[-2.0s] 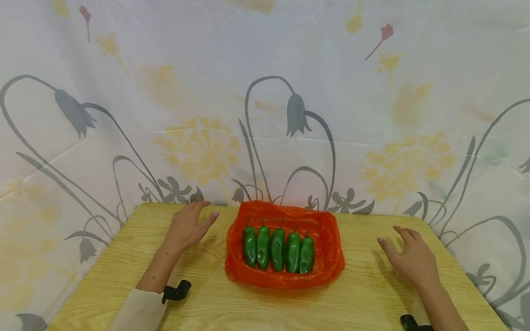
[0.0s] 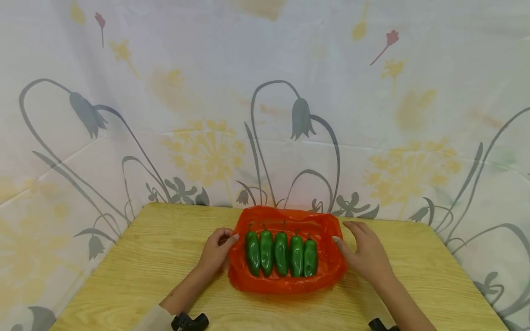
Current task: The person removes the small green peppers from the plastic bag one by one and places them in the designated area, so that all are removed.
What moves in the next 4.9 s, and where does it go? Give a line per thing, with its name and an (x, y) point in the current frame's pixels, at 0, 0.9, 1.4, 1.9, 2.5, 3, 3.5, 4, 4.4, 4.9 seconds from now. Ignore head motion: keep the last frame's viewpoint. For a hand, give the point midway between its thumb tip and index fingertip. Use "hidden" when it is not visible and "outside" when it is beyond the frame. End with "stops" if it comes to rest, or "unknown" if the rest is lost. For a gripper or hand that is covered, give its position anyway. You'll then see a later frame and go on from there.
right hand: (340, 230) (313, 234) (305, 237) (309, 242) (309, 247) stops

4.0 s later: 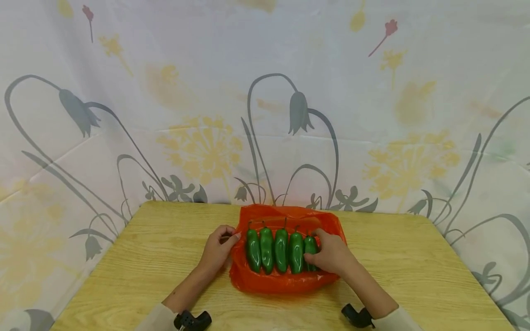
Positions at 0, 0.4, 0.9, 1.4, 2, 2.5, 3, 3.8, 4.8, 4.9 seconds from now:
small green pepper: (311, 253) (311, 253) (312, 253) (313, 250) (319, 242) (334, 235) (349, 230) (358, 235) (360, 241) (360, 241)
right hand: (309, 246) (309, 247) (308, 245) (310, 238) (318, 227) (332, 220) (347, 216) (356, 220) (357, 225) (357, 225)

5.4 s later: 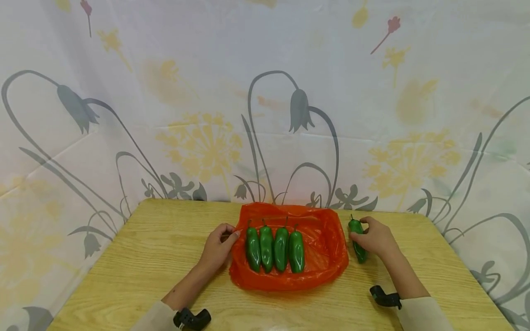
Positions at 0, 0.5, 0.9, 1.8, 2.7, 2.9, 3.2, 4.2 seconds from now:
right hand: (357, 226) (356, 229) (356, 229) (355, 219) (338, 218) (332, 220) (325, 223) (305, 238)

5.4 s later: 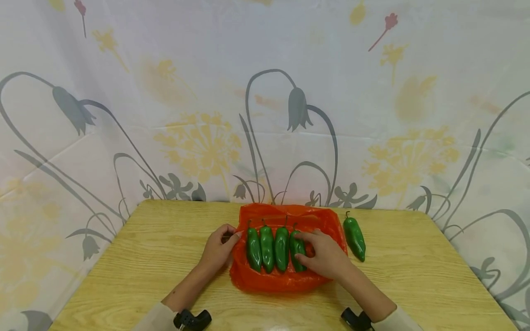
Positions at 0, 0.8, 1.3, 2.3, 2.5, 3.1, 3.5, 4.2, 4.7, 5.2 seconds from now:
small green pepper: (298, 251) (298, 251) (299, 251) (299, 250) (300, 250) (303, 248) (305, 245) (313, 240) stops
right hand: (296, 246) (297, 247) (296, 247) (296, 248) (296, 247) (299, 246) (301, 242) (309, 234) (311, 233) (313, 230)

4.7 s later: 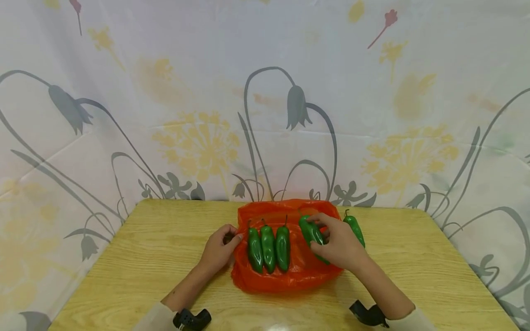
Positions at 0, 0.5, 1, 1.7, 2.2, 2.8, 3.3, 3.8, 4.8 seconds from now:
small green pepper: (314, 238) (316, 237) (325, 232) (348, 222) (354, 221) (365, 224) (369, 228) (372, 234) (370, 236)
right hand: (310, 232) (313, 229) (322, 221) (346, 210) (352, 210) (363, 213) (369, 217) (373, 224) (371, 226)

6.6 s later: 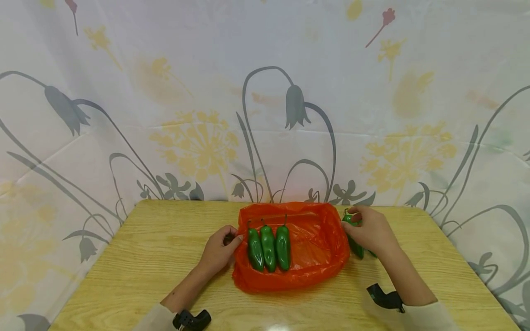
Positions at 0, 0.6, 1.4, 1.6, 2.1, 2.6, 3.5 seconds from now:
right hand: (346, 218) (331, 219) (307, 228) (300, 231) (281, 239) (279, 247) (288, 241)

